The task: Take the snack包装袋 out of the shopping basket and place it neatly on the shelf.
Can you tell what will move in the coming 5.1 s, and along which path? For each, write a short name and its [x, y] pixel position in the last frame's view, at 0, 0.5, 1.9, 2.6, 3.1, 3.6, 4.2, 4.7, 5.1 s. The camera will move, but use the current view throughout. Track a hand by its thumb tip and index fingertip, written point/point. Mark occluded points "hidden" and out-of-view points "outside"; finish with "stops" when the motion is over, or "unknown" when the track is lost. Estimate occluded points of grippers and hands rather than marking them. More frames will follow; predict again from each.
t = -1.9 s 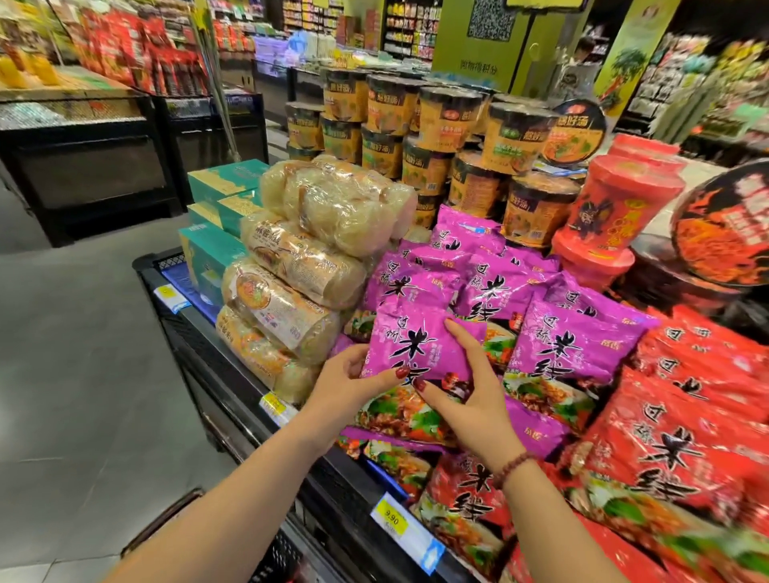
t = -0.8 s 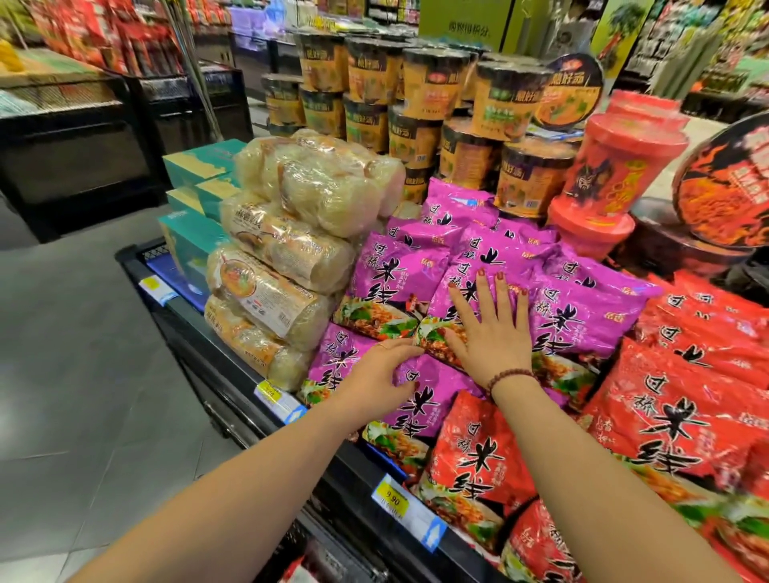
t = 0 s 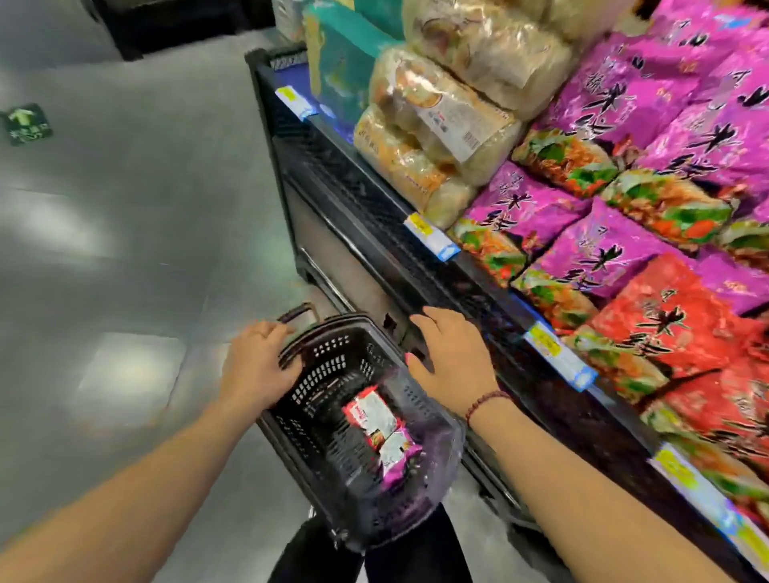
purple rice noodle packet: [396, 453] [396, 453] [396, 453] [386, 449] [387, 459] [383, 423] [386, 367] [428, 317] [493, 237]
red rice noodle packet: [371, 415] [371, 415] [364, 408] [335, 433] [341, 448] [337, 421] [311, 360] [361, 352] [398, 300]
left hand: [299, 358]/[292, 342] [322, 431]/[310, 410] [341, 424]/[328, 425] [340, 431]/[326, 431] [348, 449]/[333, 448] [345, 427]/[328, 421] [328, 400]/[304, 368] [371, 370]/[370, 323] [411, 298]/[408, 253]
right hand: [410, 361]/[417, 324] [382, 409]/[385, 387] [360, 428]/[363, 411] [389, 437]/[392, 435] [381, 460]/[407, 438] [377, 434]/[388, 420] [370, 366]/[387, 340] [415, 330]/[458, 256] [508, 254]/[559, 248]

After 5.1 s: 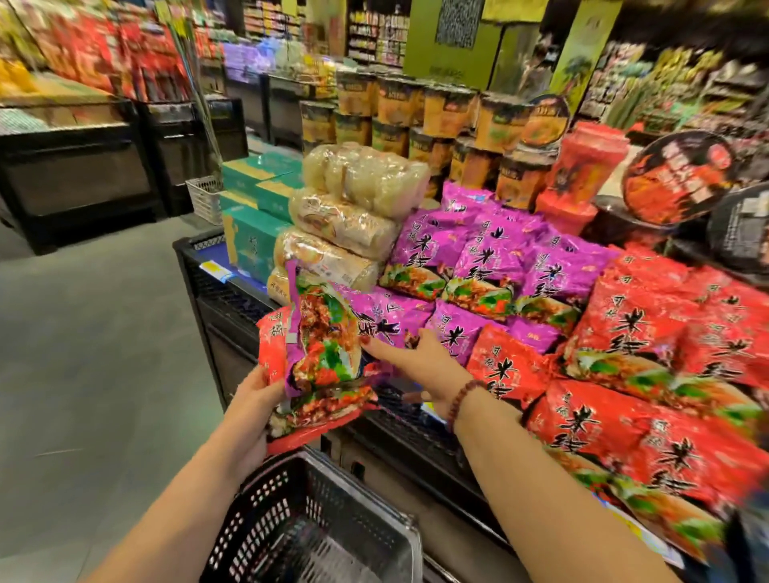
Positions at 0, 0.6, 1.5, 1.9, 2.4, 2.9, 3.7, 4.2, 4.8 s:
purple rice noodle packet: [345, 331] [392, 339] [455, 332] [499, 270] [544, 278] [544, 287] [536, 295] stops
red rice noodle packet: [306, 391] [311, 347] [355, 322] [338, 321] [343, 321] [370, 323] [400, 341] [556, 403] [732, 376]
left hand: [313, 385]/[309, 357] [325, 367]/[317, 346] [358, 328]/[351, 314] [341, 323]/[332, 312] [357, 325]/[340, 315] [373, 325]/[366, 315] [406, 354]/[393, 338] [563, 429]/[531, 351] [727, 388]/[733, 321]
right hand: [362, 340]/[407, 333] [402, 332]/[430, 336] [460, 323]/[477, 289] [488, 271]/[540, 246] [524, 293]/[576, 251] [498, 306]/[513, 274] [472, 331]/[486, 297] [571, 428]/[639, 380] [747, 392]/outside

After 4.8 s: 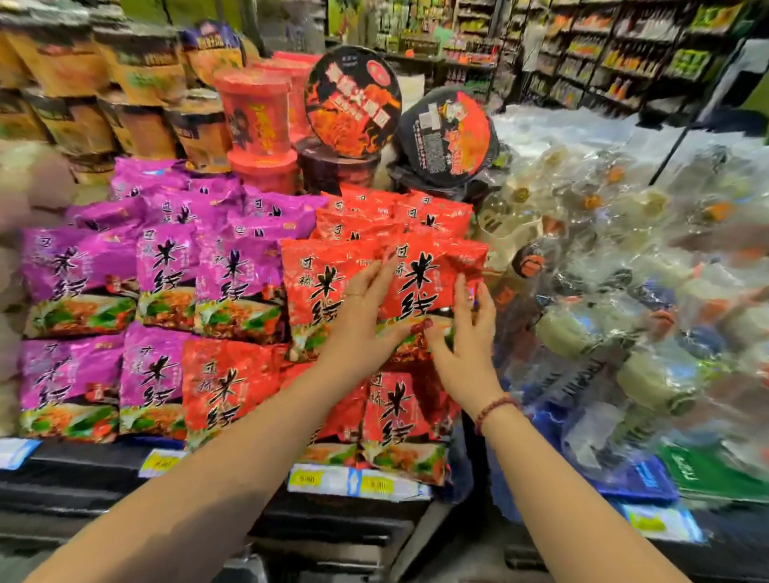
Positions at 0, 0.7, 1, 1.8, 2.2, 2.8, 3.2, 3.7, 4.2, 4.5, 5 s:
red rice noodle packet: [427, 301] [417, 306] [412, 307] [428, 310] stops
left hand: [411, 322]/[395, 254] [396, 329]/[388, 283] [373, 323]/[362, 271] [257, 323]/[260, 277] [176, 304]/[168, 248] [177, 284]/[176, 234] [110, 297]/[79, 232] [127, 303]/[85, 233] [126, 308]/[58, 233] [123, 307]/[83, 232] [170, 285]/[181, 232]
right hand: [425, 319]/[458, 274] [409, 319]/[413, 282] [410, 325]/[417, 284] [314, 329]/[334, 282] [219, 323]/[232, 269] [208, 309]/[233, 249] [105, 317]/[97, 252] [105, 319]/[125, 237] [121, 216]/[132, 184] [114, 207]/[124, 172] [196, 277]/[227, 256]

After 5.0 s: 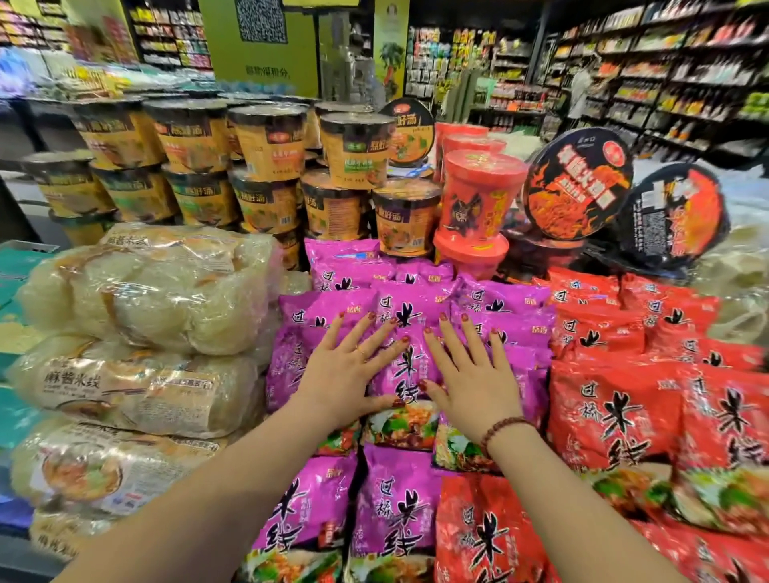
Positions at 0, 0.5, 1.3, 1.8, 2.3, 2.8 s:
left hand: [404, 397]/[410, 332] [431, 391]/[445, 306] [592, 491]/[611, 395] [651, 498]/[668, 388] [701, 462]/[665, 378] [683, 437]/[641, 366]
right hand: [427, 385]/[440, 353] [442, 367]/[475, 300] [604, 471]/[638, 396] [682, 474]/[703, 404] [735, 431]/[766, 384] [673, 381]/[698, 342]

